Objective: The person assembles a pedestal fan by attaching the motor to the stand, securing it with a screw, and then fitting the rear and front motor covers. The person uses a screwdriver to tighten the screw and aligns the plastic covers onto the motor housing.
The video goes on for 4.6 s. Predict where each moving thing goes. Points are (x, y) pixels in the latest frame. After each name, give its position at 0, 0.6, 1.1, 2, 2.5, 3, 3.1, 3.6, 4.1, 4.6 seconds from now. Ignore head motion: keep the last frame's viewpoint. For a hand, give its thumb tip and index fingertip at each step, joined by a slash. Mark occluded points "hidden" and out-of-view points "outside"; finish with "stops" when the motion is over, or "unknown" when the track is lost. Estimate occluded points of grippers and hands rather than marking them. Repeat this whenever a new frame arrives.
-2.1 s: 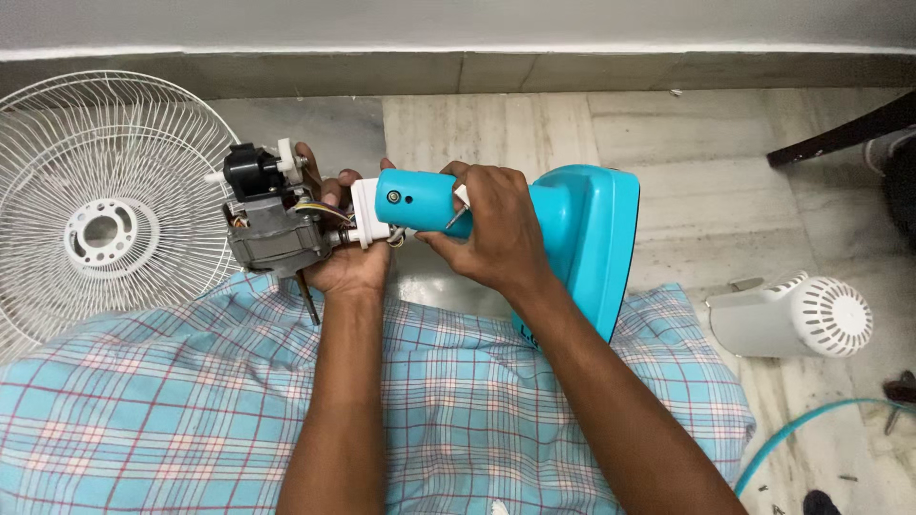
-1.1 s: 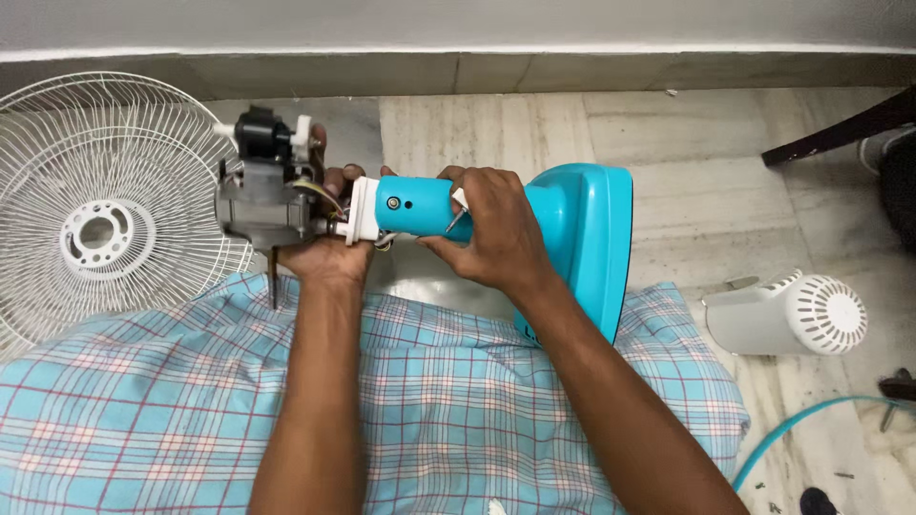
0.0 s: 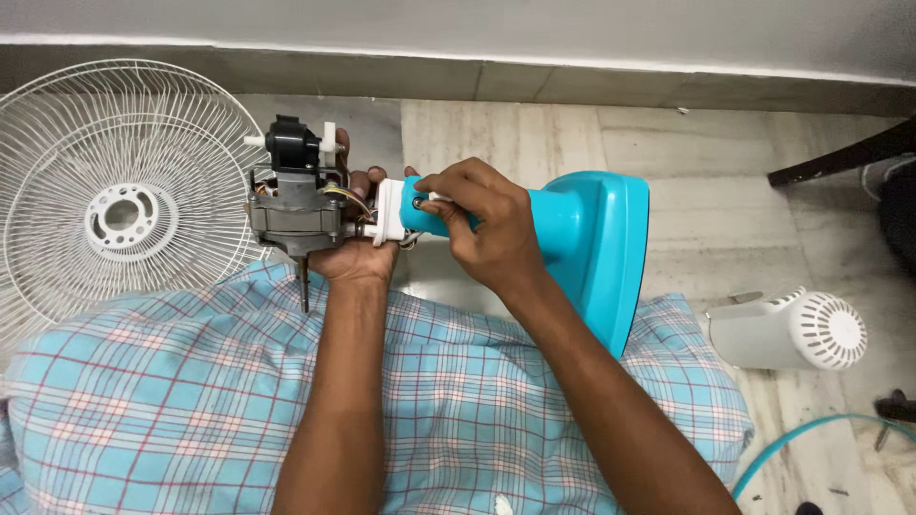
right hand: (428, 201)/(419, 189) (444, 220)/(412, 176) (421, 203)/(428, 175) (424, 218)/(426, 173) (430, 223)/(459, 238) (428, 219)/(437, 172) (431, 230)/(434, 172) (441, 214)/(437, 185) (474, 218)/(420, 195) (436, 221)/(432, 173)

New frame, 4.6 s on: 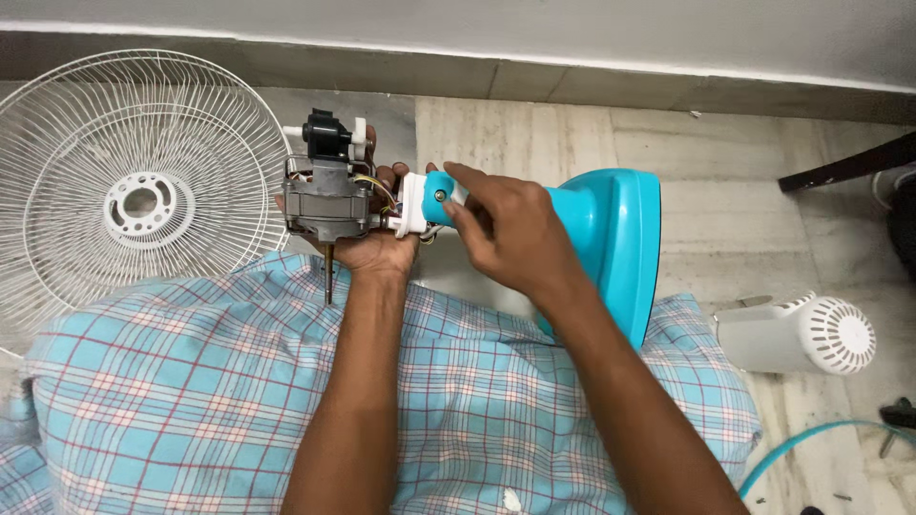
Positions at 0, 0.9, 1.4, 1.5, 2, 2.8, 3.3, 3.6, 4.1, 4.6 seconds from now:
turquoise fan stand with motor: (490, 209) (457, 210) (480, 210) (480, 214) (480, 212) stops
screw with white wing knob: (458, 193) (487, 175) (502, 165) (498, 168) (498, 164) (498, 158) (497, 155) (501, 164) stops
left hand: (297, 190)/(370, 133) (435, 87)/(458, 142) (430, 31)/(479, 75) (433, 38)/(486, 83) (440, 27)/(485, 83) (447, 28)/outside (454, 19)/(498, 66) (462, 28)/(500, 55) (484, 51)/(505, 11) (464, 19)/(506, 67)
right hand: (450, 216)/(447, 168) (507, 163)/(484, 181) (506, 165)/(512, 143) (506, 175)/(512, 144) (512, 144)/(510, 186) (519, 169)/(527, 151) (516, 138)/(500, 171) (497, 180)/(503, 152) (520, 161)/(518, 158) (509, 149)/(502, 192)

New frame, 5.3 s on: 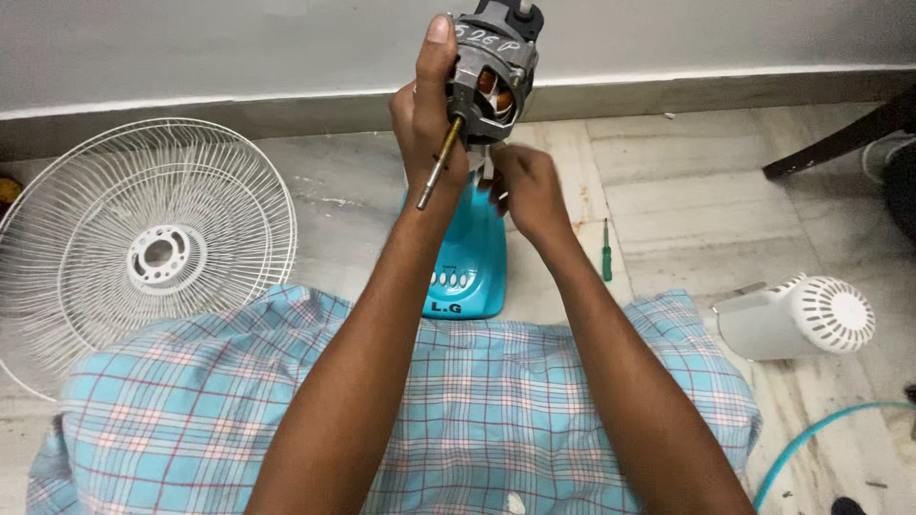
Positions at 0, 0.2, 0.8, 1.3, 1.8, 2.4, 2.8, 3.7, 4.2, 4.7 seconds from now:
left hand: (437, 43)/(473, 92) (438, 44)/(476, 74) (462, 41)/outside (516, 38)/(496, 6) (523, 40)/(506, 1) (515, 38)/outside (510, 37)/outside (515, 41)/(503, 1) (471, 99)/outside (476, 96)/(457, 21)
right hand: (498, 145)/(495, 171) (485, 177)/(489, 151) (495, 155)/(490, 183) (490, 154)/(491, 189) (492, 177)/(478, 180) (498, 149)/(506, 186) (492, 167)/(497, 164) (492, 183)/(495, 173) (472, 188)/(484, 140) (480, 198)/(483, 140)

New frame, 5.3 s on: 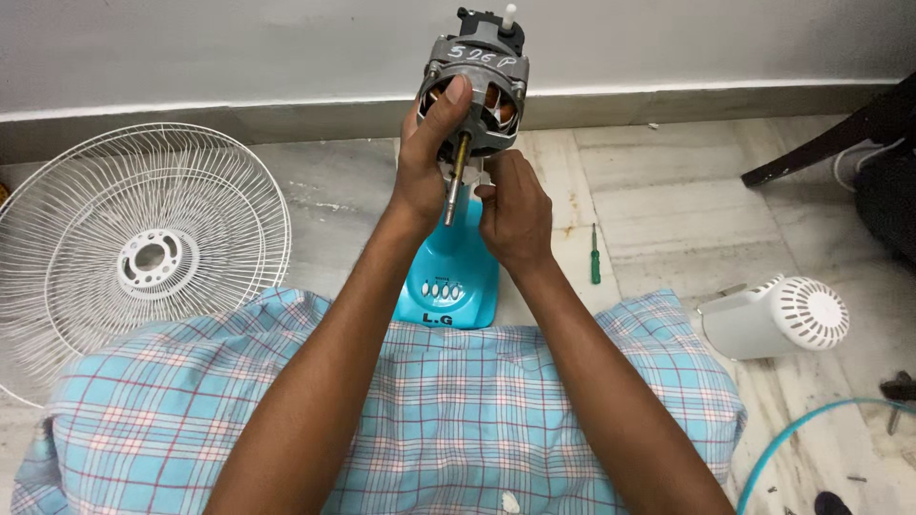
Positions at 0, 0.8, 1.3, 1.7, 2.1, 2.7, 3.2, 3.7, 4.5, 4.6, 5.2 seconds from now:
screw with white wing knob: (482, 177) hidden hidden hidden hidden (517, 174) (517, 174) (517, 174) hidden hidden hidden
white vented motor cover: (774, 318) (774, 318) (774, 318) (774, 318) (774, 318) (789, 305) (802, 277) (893, 228) outside outside outside
left hand: (454, 90)/(484, 96) (435, 92)/(423, 36) (460, 64)/(457, 15) (456, 54)/outside (706, 93)/outside (770, 352)/(748, 248) (780, 294)/(759, 222) (790, 237)/(900, 150) outside outside outside
right hand: (488, 180)/(487, 162) (491, 156)/(489, 132) (516, 117)/(527, 55) (526, 145)/(560, 81) (707, 193)/(747, 157) (802, 353)/(852, 312) (799, 329)/(855, 279) outside outside outside outside

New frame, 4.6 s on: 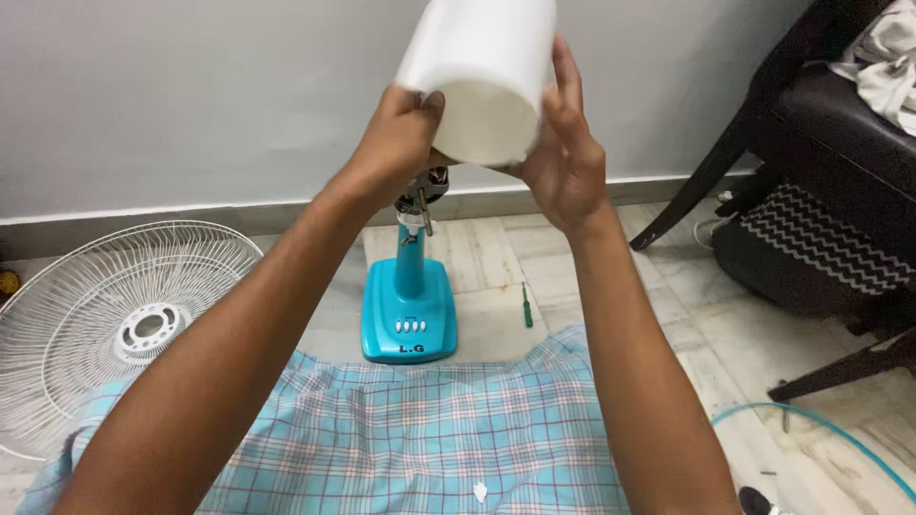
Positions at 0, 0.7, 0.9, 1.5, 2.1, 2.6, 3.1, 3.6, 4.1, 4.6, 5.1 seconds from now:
white vented motor cover: (482, 79) (434, 65) (450, 55) (448, 81) (447, 87) (444, 85) (442, 86) (442, 88) (433, 102) (426, 110) (421, 107)
left hand: (446, 104)/(464, 81) (446, 119)/(414, 119) (446, 164)/(411, 115) (419, 77)/(397, 67) (411, 87)/(407, 84) (417, 87)/(420, 88) (405, 80)/(417, 97) (403, 77)/(412, 94) (398, 96)/(412, 115) (386, 107)/(397, 131) (375, 109)/(404, 138)
right hand: (552, 99)/(551, 46) (494, 43)/(435, 42) (508, 29)/(448, 32) (479, 58)/(443, 67) (476, 64)/(439, 74) (481, 68)/(462, 60) (478, 67)/(453, 65) (481, 65)/(445, 70) (466, 81)/(429, 90) (458, 94)/(428, 101) (454, 93)/(449, 74)

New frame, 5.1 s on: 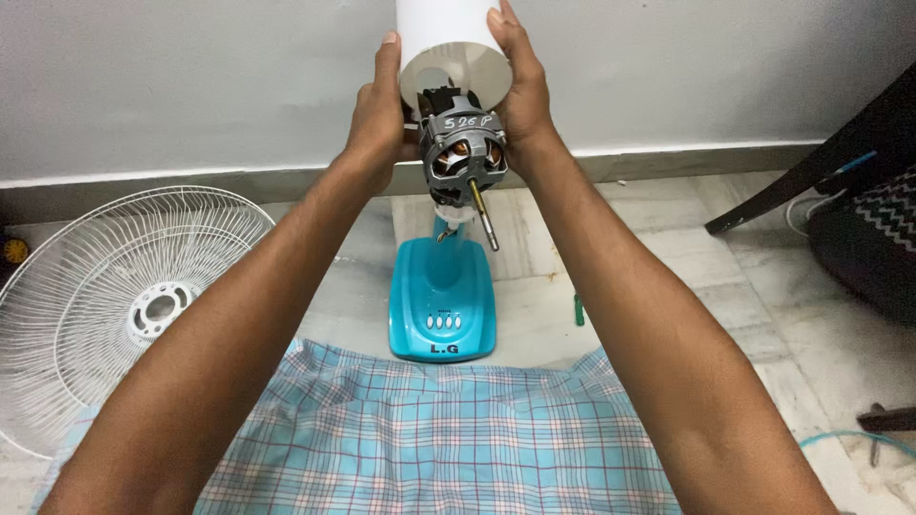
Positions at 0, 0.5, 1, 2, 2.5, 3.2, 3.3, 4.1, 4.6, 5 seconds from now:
white vented motor cover: (451, 46) (448, 83) (437, 111) (452, 133) (443, 139) (452, 146) stops
left hand: (388, 50)/(428, 89) (398, 93)/(433, 136) (391, 132)/(415, 173) (433, 119)/(415, 108) (423, 117)/(421, 124) (428, 128)/(426, 131) (428, 130)/(434, 136) (426, 127)/(418, 140) (434, 124)/(423, 134) (425, 127)/(412, 144)
right hand: (498, 25)/outside (490, 63)/(454, 89) (483, 90)/(455, 108) (487, 117)/(488, 103) (475, 123)/(484, 117) (491, 148)/(502, 127) (493, 154)/(504, 130) (512, 157)/(476, 167) (516, 160)/(480, 169) (512, 151)/(474, 179)

